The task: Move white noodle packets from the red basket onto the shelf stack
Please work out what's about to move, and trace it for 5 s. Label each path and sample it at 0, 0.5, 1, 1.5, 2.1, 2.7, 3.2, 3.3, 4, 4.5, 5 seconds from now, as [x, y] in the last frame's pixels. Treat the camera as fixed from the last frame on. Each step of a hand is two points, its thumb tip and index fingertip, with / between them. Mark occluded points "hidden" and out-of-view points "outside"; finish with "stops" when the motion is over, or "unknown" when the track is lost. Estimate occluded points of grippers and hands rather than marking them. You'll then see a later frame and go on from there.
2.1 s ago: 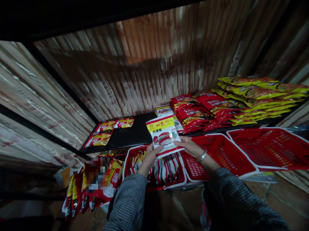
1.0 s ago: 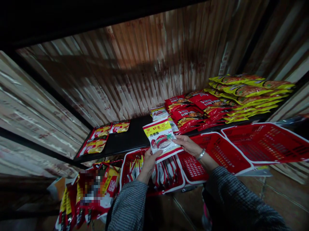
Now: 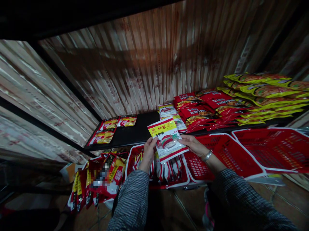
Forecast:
white and yellow noodle packet: [167, 139] [164, 139] [167, 133] [164, 131] [164, 110] [167, 107] stops
left hand: [158, 137]/[158, 138] [156, 137]/[156, 137] [164, 142]/[160, 136] [161, 137]/[158, 133] [161, 112]/[158, 112] [164, 109]/[162, 108] unknown
right hand: [178, 141]/[174, 138] [176, 143]/[173, 140] [178, 138]/[175, 137] [178, 137]/[177, 129] [171, 115]/[173, 114] [171, 112]/[173, 112] [172, 111]/[174, 112] [172, 111]/[174, 112] [175, 129]/[174, 127] [164, 157]/[164, 155] unknown

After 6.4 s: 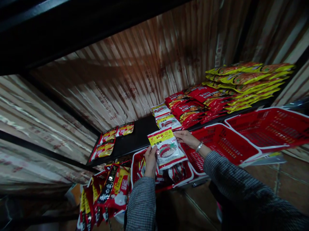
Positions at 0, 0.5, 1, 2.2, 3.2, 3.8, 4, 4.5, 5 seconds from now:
white and yellow noodle packet: [167, 148] [171, 147] [167, 147] [168, 154] [176, 135] [177, 138] [173, 142] [178, 146] [182, 148]
left hand: [158, 145]/[156, 143] [165, 149]/[160, 142] [167, 150]/[163, 145] [155, 145]/[156, 146] [170, 153]/[171, 153] [169, 152]/[167, 149] [169, 151]/[167, 147] [176, 155]/[173, 150] [177, 158]/[175, 152]
right hand: [172, 136]/[172, 136] [172, 134]/[174, 137] [170, 135]/[169, 133] [171, 140]/[169, 143] [180, 130]/[179, 131] [179, 132]/[178, 133] [177, 135]/[176, 135] [179, 130]/[180, 132] [182, 129]/[181, 131]

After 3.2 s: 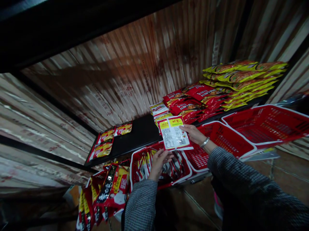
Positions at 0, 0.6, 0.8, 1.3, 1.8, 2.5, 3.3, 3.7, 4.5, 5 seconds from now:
white and yellow noodle packet: [174, 133] [175, 137] [171, 140] [176, 144] [180, 146] [187, 161] [173, 147] [168, 143] [175, 140] [169, 140]
left hand: [169, 151]/[169, 151] [168, 150]/[165, 147] [167, 149]/[165, 145] [174, 153]/[172, 148] [175, 155]/[173, 150] [182, 164]/[180, 159] [170, 156]/[167, 151] [166, 152]/[163, 148] [171, 149]/[175, 146] [160, 147]/[163, 143]
right hand: [178, 128]/[177, 129] [177, 130]/[176, 131] [175, 133]/[174, 134] [177, 128]/[177, 130] [180, 127]/[179, 130] [175, 136]/[176, 138] [179, 129]/[180, 130] [175, 137]/[175, 137] unknown

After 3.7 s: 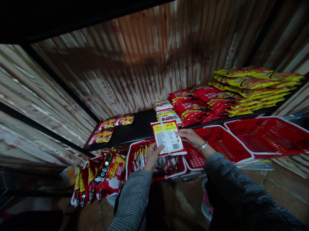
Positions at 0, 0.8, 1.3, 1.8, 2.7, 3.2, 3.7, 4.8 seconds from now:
white and yellow noodle packet: [168, 138] [176, 136] [170, 135] [173, 138] [163, 132] [170, 119] [170, 116] [170, 116]
left hand: [165, 145]/[162, 142] [170, 144]/[174, 142] [161, 140]/[163, 137] [170, 149]/[166, 140] [165, 138]/[160, 134] [170, 122]/[165, 122] unknown

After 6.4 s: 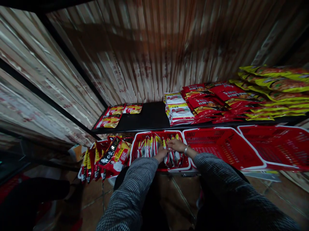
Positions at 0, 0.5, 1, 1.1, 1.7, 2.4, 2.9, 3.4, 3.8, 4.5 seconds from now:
white and yellow noodle packet: [165, 150] [163, 138] [170, 139] [171, 138] [170, 138] [182, 146] [183, 151] [178, 146] [176, 147] [177, 140]
left hand: [173, 149]/[169, 142] [156, 138]/[158, 132] [167, 134]/[166, 133] [167, 134]/[166, 133] [167, 136]/[167, 133] [179, 148]/[178, 146] [179, 152]/[179, 150] [174, 148]/[173, 146] [172, 150]/[172, 148] [172, 144]/[171, 141]
right hand: [166, 146]/[167, 147] [172, 129]/[171, 130] [175, 125]/[174, 127] [176, 125]/[175, 127] [177, 125]/[176, 127] [178, 128]/[177, 131] [178, 130]/[177, 133] [185, 130]/[184, 133] [195, 128]/[193, 130] [189, 131]/[187, 133]

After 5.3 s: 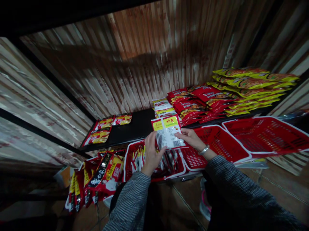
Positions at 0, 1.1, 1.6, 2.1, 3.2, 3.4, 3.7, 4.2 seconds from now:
white and yellow noodle packet: [168, 133] [165, 138] [168, 134] [170, 134] [167, 133] [166, 133] [167, 132] [158, 123]
left hand: [167, 146]/[158, 133] [159, 146]/[159, 140] [165, 145]/[163, 141] [167, 148]/[165, 142] [165, 144]/[163, 139] [164, 143]/[162, 138] [161, 141]/[160, 136] [155, 132]/[153, 129]
right hand: [174, 135]/[173, 135] [174, 131]/[172, 127] [174, 132]/[171, 130] [174, 132]/[172, 131] [172, 139]/[169, 135] [172, 143]/[169, 139] [172, 141]/[170, 137] [179, 131]/[176, 124]

